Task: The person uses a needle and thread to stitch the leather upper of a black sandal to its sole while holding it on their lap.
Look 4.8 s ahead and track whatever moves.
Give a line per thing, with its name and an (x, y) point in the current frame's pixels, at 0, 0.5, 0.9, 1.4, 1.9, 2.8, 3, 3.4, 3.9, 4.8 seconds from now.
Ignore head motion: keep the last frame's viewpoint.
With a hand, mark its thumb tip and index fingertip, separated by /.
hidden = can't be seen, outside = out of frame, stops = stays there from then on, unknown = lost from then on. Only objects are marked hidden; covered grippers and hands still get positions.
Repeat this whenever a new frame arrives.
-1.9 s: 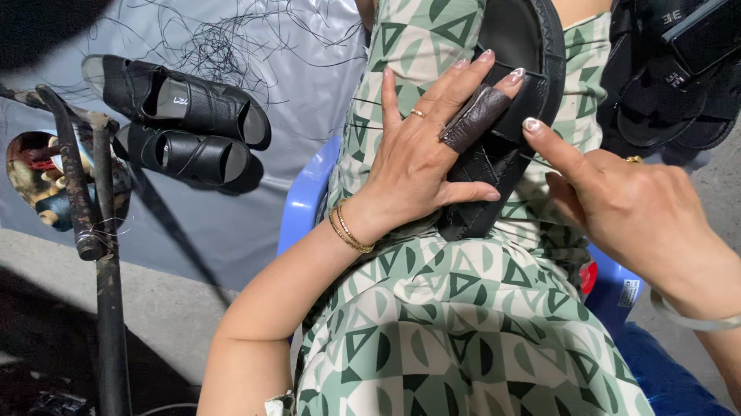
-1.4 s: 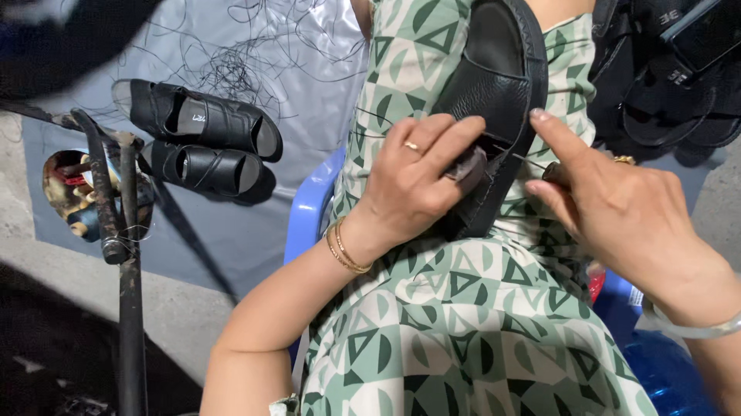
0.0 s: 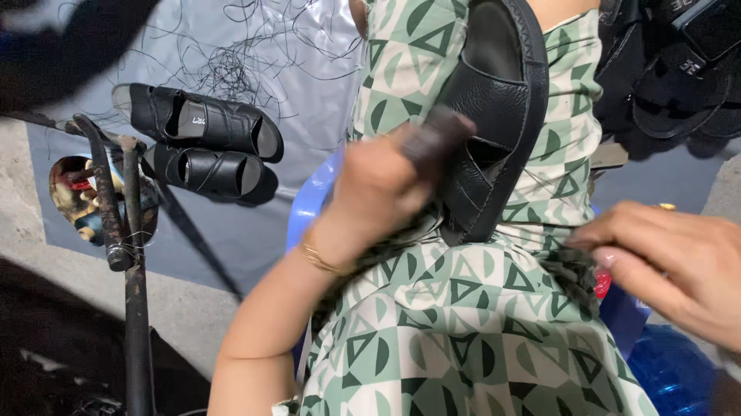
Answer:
wooden-handled stitching awl: (584, 182) (577, 184) (587, 187) (599, 190) (714, 172) (607, 182) (613, 183) (587, 176) (558, 168) (566, 173)
black stitching thread: (544, 210) (527, 167) (577, 160) (534, 165) (565, 150) (352, 131) (352, 131) (352, 131) (352, 131) (389, 141)
left hand: (433, 147)/(447, 135) (440, 191)/(465, 151) (432, 156)/(430, 107) (352, 62)/(371, 88) (416, 61)/(422, 31) (498, 205)/(474, 77) (503, 201)/(484, 78) (508, 199)/(494, 79) (510, 193)/(497, 76) (503, 236)/(500, 228)
right hand: (609, 249)/(582, 236) (536, 171)/(527, 174) (632, 196)/(640, 143) (557, 181)/(555, 170) (646, 142)/(641, 171) (585, 201)/(547, 152) (587, 198)/(547, 148) (561, 193)/(548, 145) (550, 169)/(537, 126) (547, 175)/(543, 120)

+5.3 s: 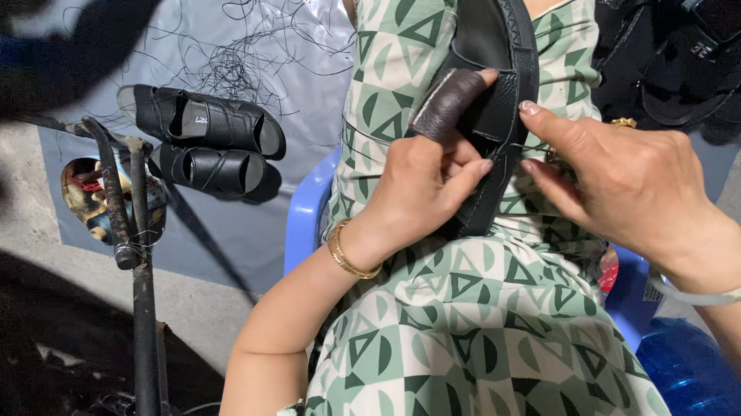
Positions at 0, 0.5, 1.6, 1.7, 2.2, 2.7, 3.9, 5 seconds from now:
wooden-handled stitching awl: (558, 161) (559, 161) hidden hidden (582, 179) hidden (738, 182) (604, 165)
black stitching thread: (484, 162) (492, 151) (567, 160) (559, 159) (529, 158) (614, 120) (576, 152) (489, 135)
left hand: (481, 164)/(473, 163) (477, 154)/(469, 151) (495, 146)/(482, 82) (476, 146)/(477, 89) (466, 142)/(488, 135) (431, 142)/(403, 93) (312, 81)/(283, 47) (484, 145)/(486, 55)
right hand: (532, 153)/(530, 106) (585, 155)/(525, 112) unknown

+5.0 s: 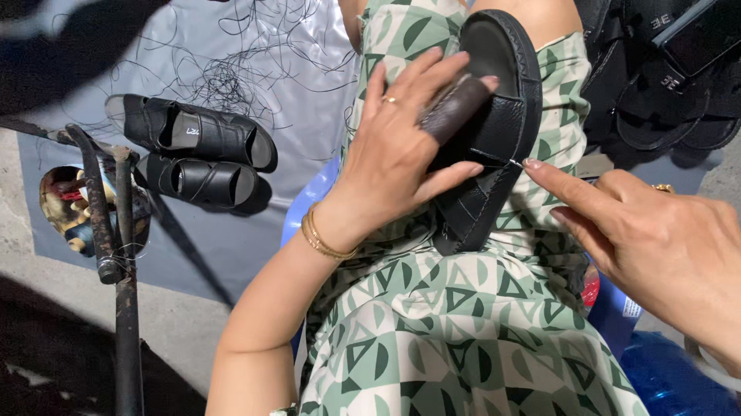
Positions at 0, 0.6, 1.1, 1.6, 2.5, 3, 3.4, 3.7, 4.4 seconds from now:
wooden-handled stitching awl: (591, 187) (569, 187) (579, 194) (590, 202) (575, 190) (615, 190) (608, 184) (604, 180) (595, 172)
black stitching thread: (486, 157) hidden hidden (479, 176) (526, 200) (483, 191) (478, 163) (485, 163) (526, 201)
left hand: (481, 166)/(485, 84) (481, 145)/(447, 120) (479, 151)/(455, 118) (463, 243)/(449, 233) (479, 161)/(445, 157) (472, 199)/(474, 198) (475, 168)/(465, 143) (479, 170)/(471, 111) (466, 171)/(464, 132)
right hand: (566, 215)/(538, 163) (543, 204)/(519, 154) (517, 192)/(517, 156) (486, 216)/(478, 188) (549, 202)/(573, 150) (547, 163)/(523, 137) (549, 157)/(560, 135) (552, 160)/(538, 142) (604, 184)/(558, 132)

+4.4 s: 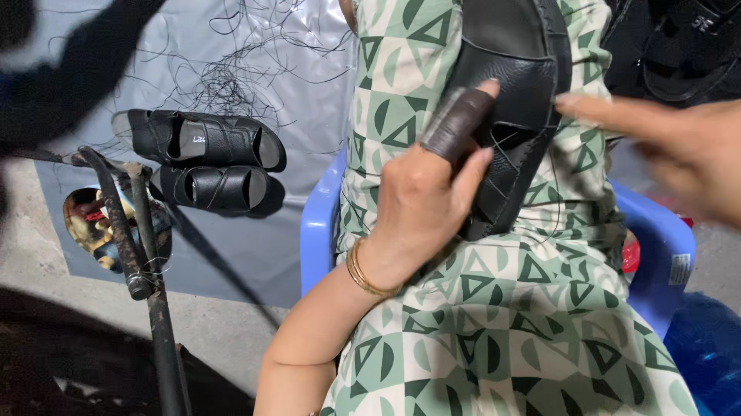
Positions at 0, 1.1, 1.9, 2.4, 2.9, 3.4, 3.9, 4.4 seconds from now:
wooden-handled stitching awl: (631, 139) (678, 167) hidden hidden outside (686, 143) (619, 113) (698, 193)
black stitching thread: (553, 179) (572, 138) (390, 88) (403, 98) (394, 110) hidden hidden hidden
left hand: (484, 154)/(479, 113) (470, 152)/(444, 115) (279, 93)/(301, 115) outside/(287, 34) (325, 86)/(311, 52) (533, 167)/(508, 48) (524, 175)/(500, 52) (542, 160)/(529, 45)
right hand: (641, 150)/(584, 98) (598, 176)/(613, 192) (691, 137)/(721, 62) (650, 114)/(669, 160) (674, 98)/(669, 68) (654, 85)/(659, 115) (649, 7)/(621, 49) (683, 129)/(663, 143)

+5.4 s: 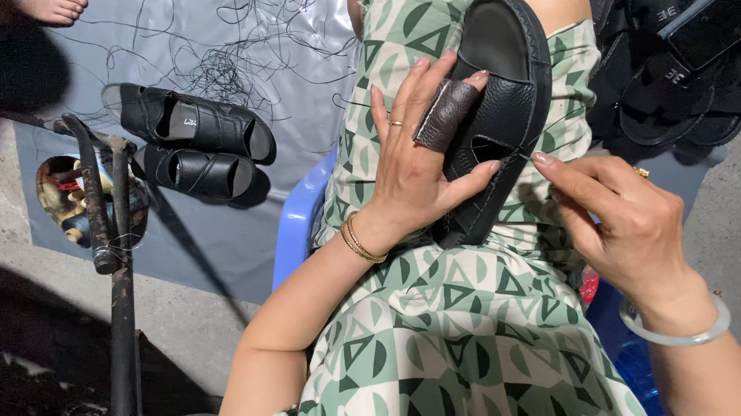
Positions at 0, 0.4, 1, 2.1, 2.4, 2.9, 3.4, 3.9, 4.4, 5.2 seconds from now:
black leather slide sandal: (498, 118) (499, 119) (483, 124) (483, 124) (497, 124) (499, 124) (502, 126) (494, 129) (490, 137) (491, 139)
wooden-handled stitching awl: (579, 185) (575, 197) hidden hidden (610, 183) (612, 180) (614, 183) (587, 179) (568, 180) (618, 201)
black stitching thread: (486, 148) (494, 157) (447, 208) (415, 156) (483, 161) (483, 161) (483, 161) (483, 161) (484, 165) (487, 175)
left hand: (499, 160)/(477, 84) (499, 162)/(477, 87) (418, 248)/(399, 256) (245, 148)/(209, 138) (499, 210)/(464, 89) (506, 208)/(487, 84) (507, 207)/(494, 85) (502, 201)/(500, 84) (495, 202)/(468, 130) (488, 157)/(490, 153)
right hand: (572, 188)/(545, 162) (551, 201)/(532, 182) outside/(722, 182) (597, 211)/(579, 154) (583, 201)/(554, 155) (582, 201)/(554, 154) (580, 189)/(546, 149) (558, 184)/(533, 154) (544, 184)/(539, 142) (529, 174)/(495, 171)

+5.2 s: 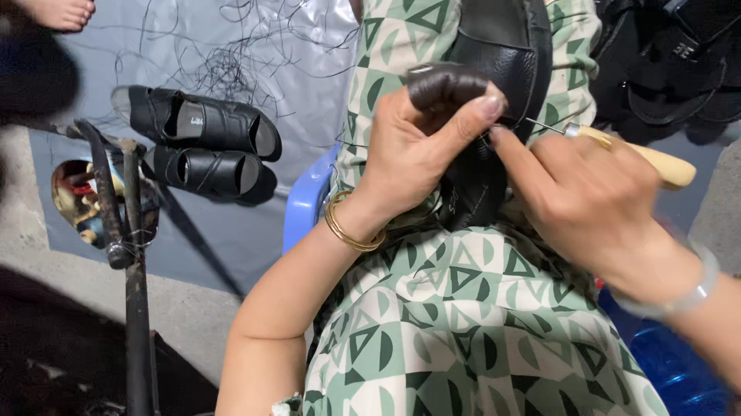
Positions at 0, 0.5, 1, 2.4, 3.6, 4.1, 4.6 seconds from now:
black leather slide sandal: (496, 92) (500, 92) (500, 98) (500, 94) (502, 80) stops
wooden-handled stitching awl: (625, 153) (625, 153) (560, 128) (618, 120) (597, 125) (574, 158) (596, 130)
black stitching thread: (492, 133) (491, 150) (475, 239) (478, 239) (536, 151) (523, 193) (536, 160)
left hand: (492, 107)/(495, 106) (484, 137)/(476, 77) (491, 133)/(488, 135) (417, 101)/(409, 63) (542, 137)/(536, 83) (490, 163)/(495, 116) (541, 181)/(548, 143)
right hand: (535, 133)/(500, 134) (508, 229)/(518, 189) (550, 122)/(534, 91) (565, 136)/(574, 118) (538, 145)/(539, 140) (526, 157)/(543, 149) (554, 124)/(530, 127)

